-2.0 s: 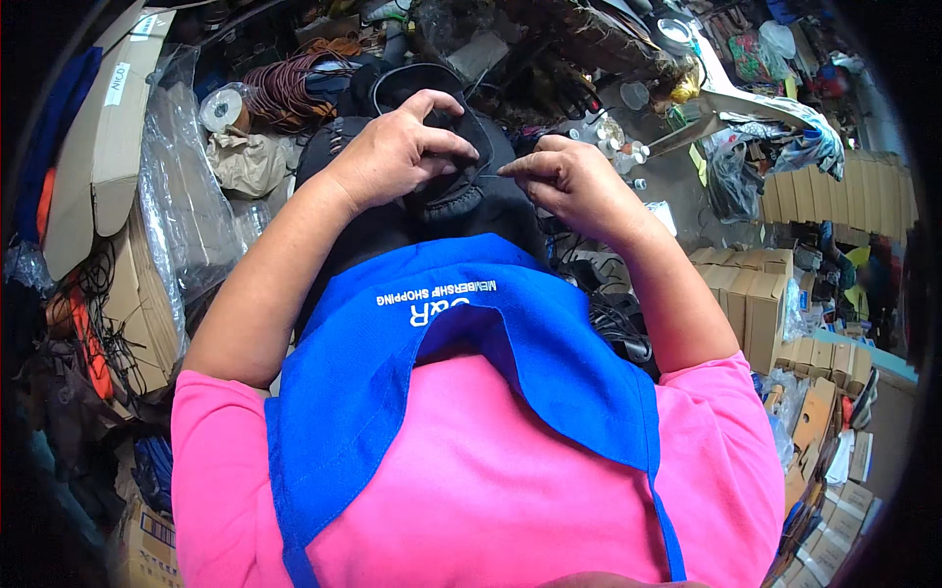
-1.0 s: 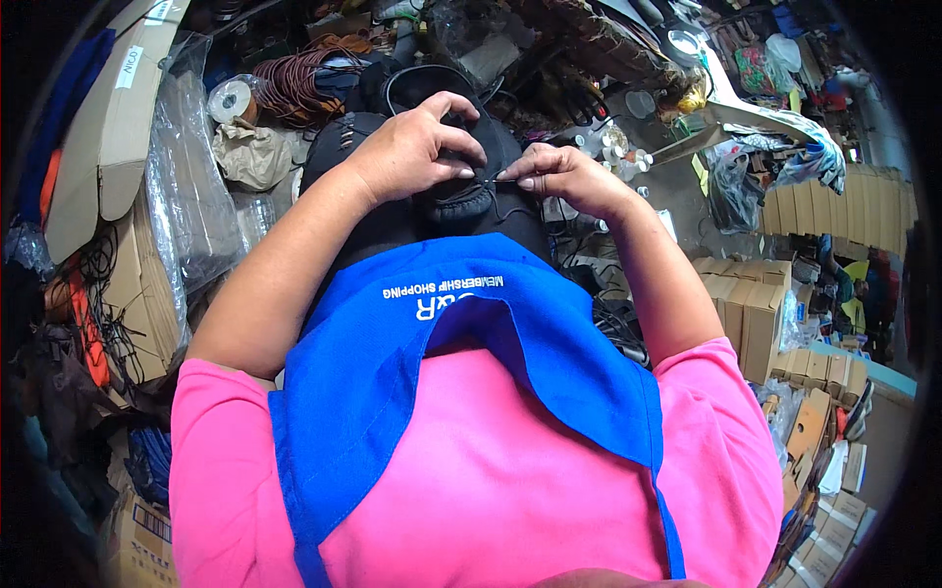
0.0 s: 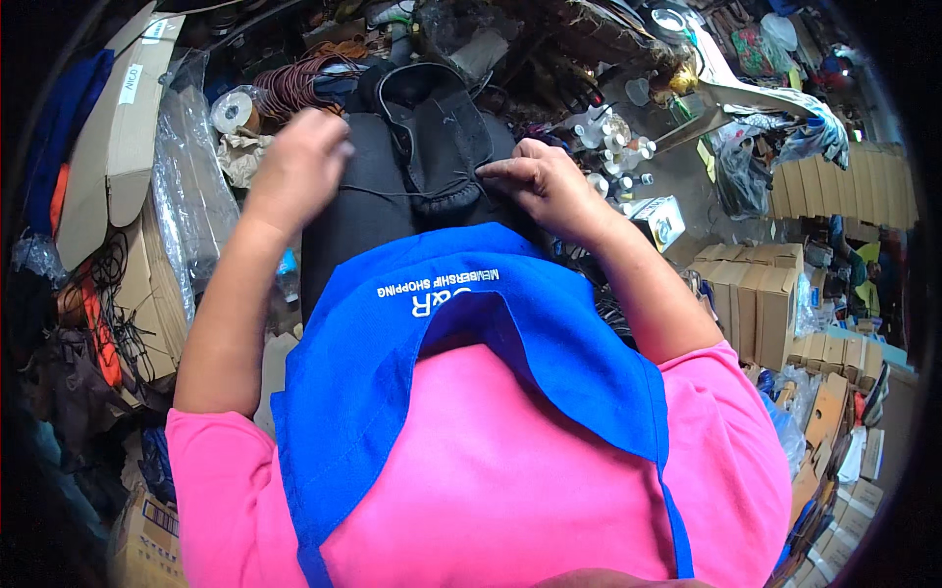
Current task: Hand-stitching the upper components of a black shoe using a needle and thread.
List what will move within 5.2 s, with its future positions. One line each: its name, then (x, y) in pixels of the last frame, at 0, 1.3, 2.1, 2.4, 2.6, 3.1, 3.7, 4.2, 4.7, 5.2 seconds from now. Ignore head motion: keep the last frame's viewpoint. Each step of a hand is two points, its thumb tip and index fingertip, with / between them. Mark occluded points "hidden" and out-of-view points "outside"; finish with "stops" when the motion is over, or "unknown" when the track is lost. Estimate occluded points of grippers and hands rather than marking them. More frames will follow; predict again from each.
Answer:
metal sewing needle: (471, 173) (472, 175) (472, 176) (471, 174) (471, 174) (469, 166) (469, 171) (451, 172) hidden hidden
metal sewing needle: hidden (454, 175) (458, 177) (458, 174) (458, 175) (453, 167) (453, 171) (475, 174) (488, 165) (525, 138)
black stitching thread: (397, 193) (446, 189) (447, 191) (447, 188) (448, 190) (454, 180) (449, 186) (477, 192) (462, 179) (490, 170)
left hand: (342, 157)/(344, 133) (426, 177)/(439, 168) (432, 180)/(443, 172) (437, 174)/(449, 163) (427, 182)/(439, 176) (446, 181)/(440, 170) (428, 175)/(438, 166) (451, 181)/(450, 168) (436, 174)/(434, 167) (441, 179)/(439, 172)
right hand: (500, 189)/(484, 176) (503, 178)/(482, 172) (503, 183)/(481, 174) (500, 183)/(478, 174) (500, 189)/(482, 174) (487, 182)/(476, 162) (496, 187)/(481, 167) (479, 180)/(475, 168) (502, 172)/(500, 166) (534, 138)/(542, 129)

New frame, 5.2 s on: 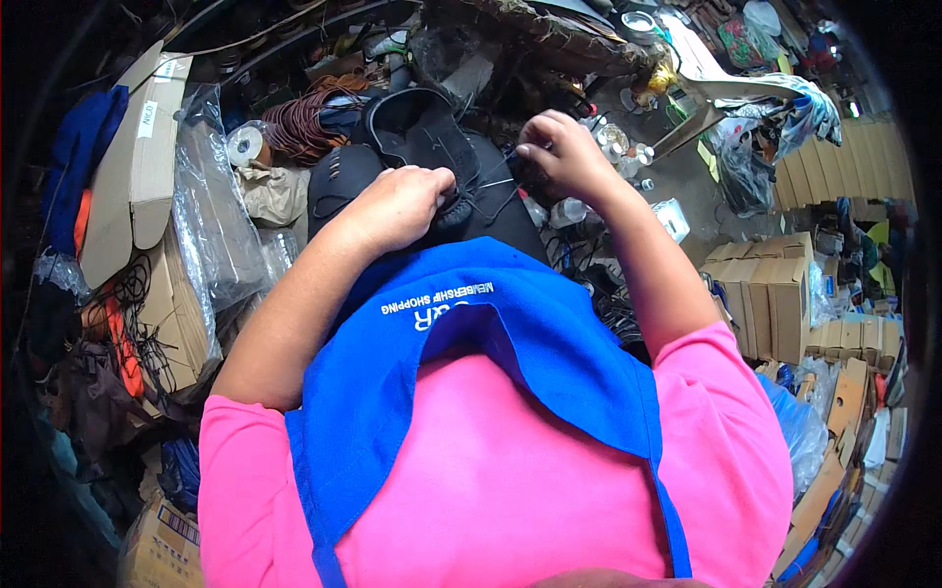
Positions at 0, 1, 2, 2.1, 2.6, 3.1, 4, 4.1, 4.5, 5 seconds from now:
metal sewing needle: (514, 154) hidden (486, 178) (476, 167) (472, 187) (463, 197) hidden hidden hidden hidden
black stitching thread: (483, 188) (439, 189) (482, 202) (477, 203) (461, 201) (454, 210) (439, 202) (437, 201) (429, 197) (423, 191)
left hand: (437, 200)/(436, 194) (352, 142)/(359, 147) (432, 188)/(453, 162) (449, 181)/(460, 162) (449, 190)/(453, 182) (439, 204)/(461, 190) (437, 191)/(441, 166) (437, 190)/(435, 157) (342, 196)/(342, 185) (313, 95)/(312, 128)
right hand: (522, 153)/(529, 144) (527, 111)/(515, 115) (512, 185)/(506, 175) (496, 171)/(491, 163) (494, 183)/(484, 175) (488, 208)/(476, 198) (469, 201)/(458, 194) (469, 198)/(461, 189) (618, 135)/(590, 138) (558, 257)/(580, 264)

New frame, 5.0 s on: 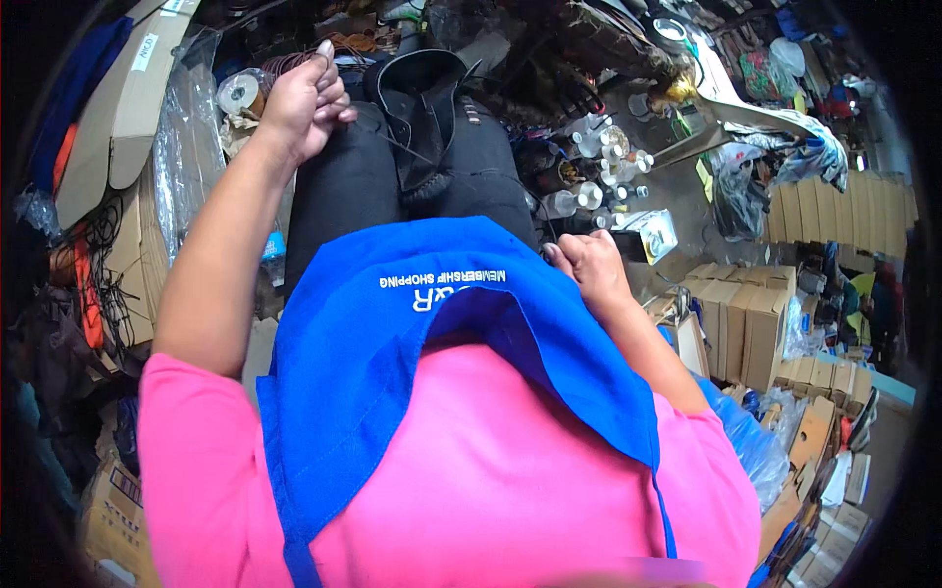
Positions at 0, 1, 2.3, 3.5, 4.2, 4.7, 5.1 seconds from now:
metal sewing needle: hidden hidden (477, 164) (470, 162) (452, 160) (456, 162) (458, 164)
black stitching thread: (419, 156) (405, 150) (454, 171) (449, 175) (421, 160) (474, 186) (477, 188)
left hand: (323, 41)/(315, 74) (390, 101)/(368, 97) (431, 148)/(468, 137) (440, 159)/(458, 140) (374, 154)/(412, 131) (408, 164)/(422, 152) (409, 166)/(428, 157)
right hand: (547, 246)/(568, 257) (457, 157)/(478, 156) (509, 179)/(496, 164) (501, 170)/(484, 161) (494, 195)/(468, 168) (499, 171)/(472, 161) (492, 166)/(472, 163)

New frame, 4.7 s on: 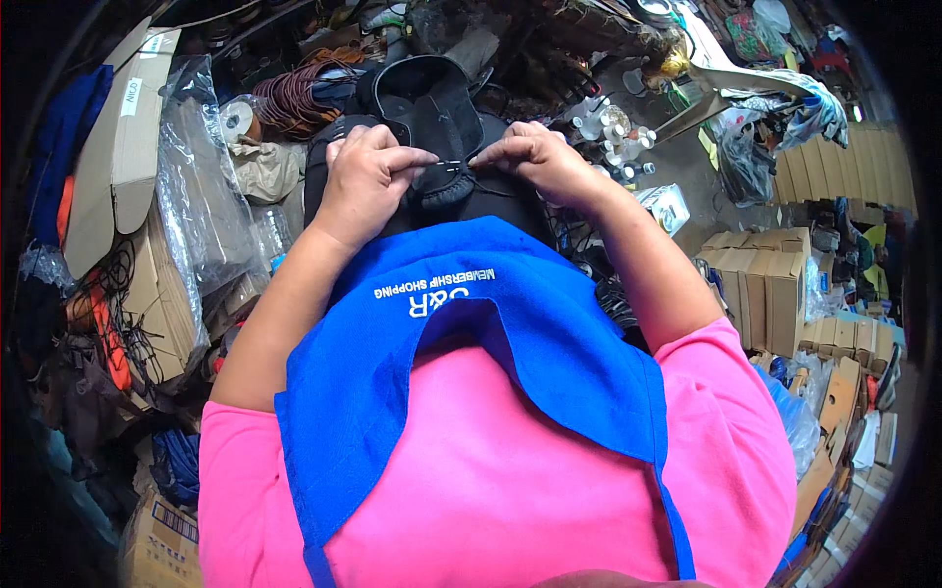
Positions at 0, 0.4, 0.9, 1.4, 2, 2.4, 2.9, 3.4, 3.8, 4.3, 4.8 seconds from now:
metal sewing needle: (446, 163) (448, 166) (447, 168) (452, 166) (447, 163) (397, 161) (446, 163) stops
black stitching thread: (483, 187) (485, 188) (486, 189) (486, 186) (485, 185) (435, 158) (486, 186) stops
left hand: (413, 173)/(426, 159) (415, 175)/(433, 163) (416, 177)/(433, 166) (427, 173)/(440, 166) (420, 168)/(432, 159) (368, 179)/(377, 165) (415, 172)/(428, 162) (421, 176)/(431, 168) stops

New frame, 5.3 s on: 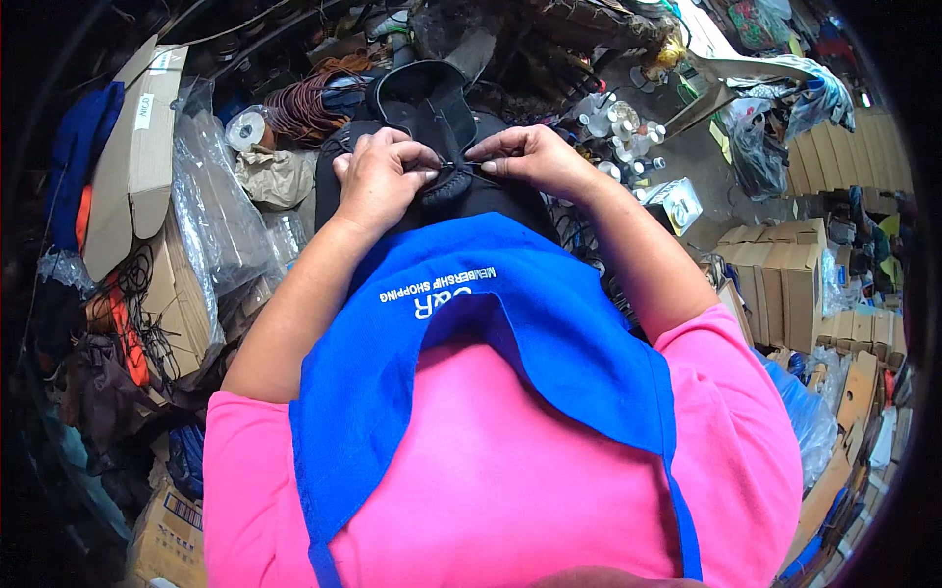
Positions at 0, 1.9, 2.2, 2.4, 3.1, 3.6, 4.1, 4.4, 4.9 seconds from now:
metal sewing needle: (447, 165) hidden (536, 112) (522, 120) (479, 147) (470, 168) hidden hidden hidden
black stitching thread: (483, 179) (445, 176) (465, 170) (470, 171) (472, 168) (455, 183) (456, 179) stops
left hand: (428, 175)/(431, 165) (406, 181)/(415, 173) (276, 166)/(277, 169) (316, 114)/(343, 115) (446, 162)/(460, 135) (449, 170)/(460, 157) (433, 182)/(462, 167) (444, 168)/(457, 151) (400, 210)/(399, 181)
right hand: (483, 169)/(468, 154) (506, 166)/(492, 160) (555, 102)/(550, 104) (505, 129)/(502, 139) (505, 146)/(496, 140) (491, 172)/(480, 163) (495, 169)/(480, 171) (479, 172)/(473, 168) (515, 156)/(515, 166)

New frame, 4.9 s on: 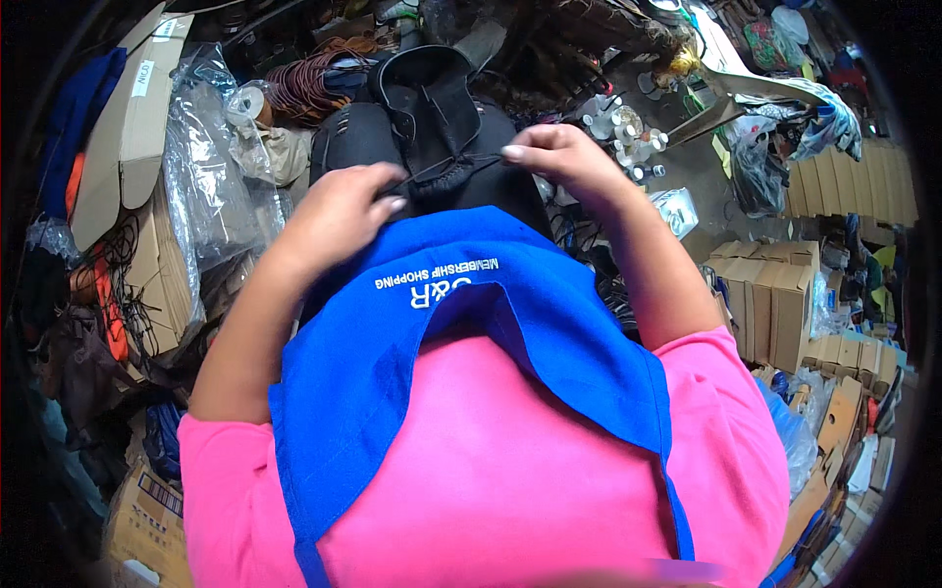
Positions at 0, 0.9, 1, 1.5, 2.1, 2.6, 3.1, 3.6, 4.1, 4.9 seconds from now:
black stitching thread: (453, 163) (451, 157) (450, 157) (412, 146) (443, 153) (472, 173) (458, 170) (457, 173) (456, 172) (474, 173)
left hand: (392, 197)/(393, 167) (279, 61)/(288, 88) (286, 65)/(292, 82) (393, 99)/(368, 94) (436, 112)/(438, 86) (477, 155)/(470, 143) (462, 148)/(478, 143) (462, 152)/(480, 144) (460, 153)/(479, 144) (454, 164)/(478, 151)
right hand: (513, 151)/(513, 161) (602, 182)/(581, 171) (590, 159)/(583, 130) (447, 155)/(462, 135) (469, 159)/(489, 144) (507, 186)/(535, 191) (521, 168)/(504, 154) (519, 167)/(501, 158) (501, 166)/(487, 155) (514, 165)/(497, 161)

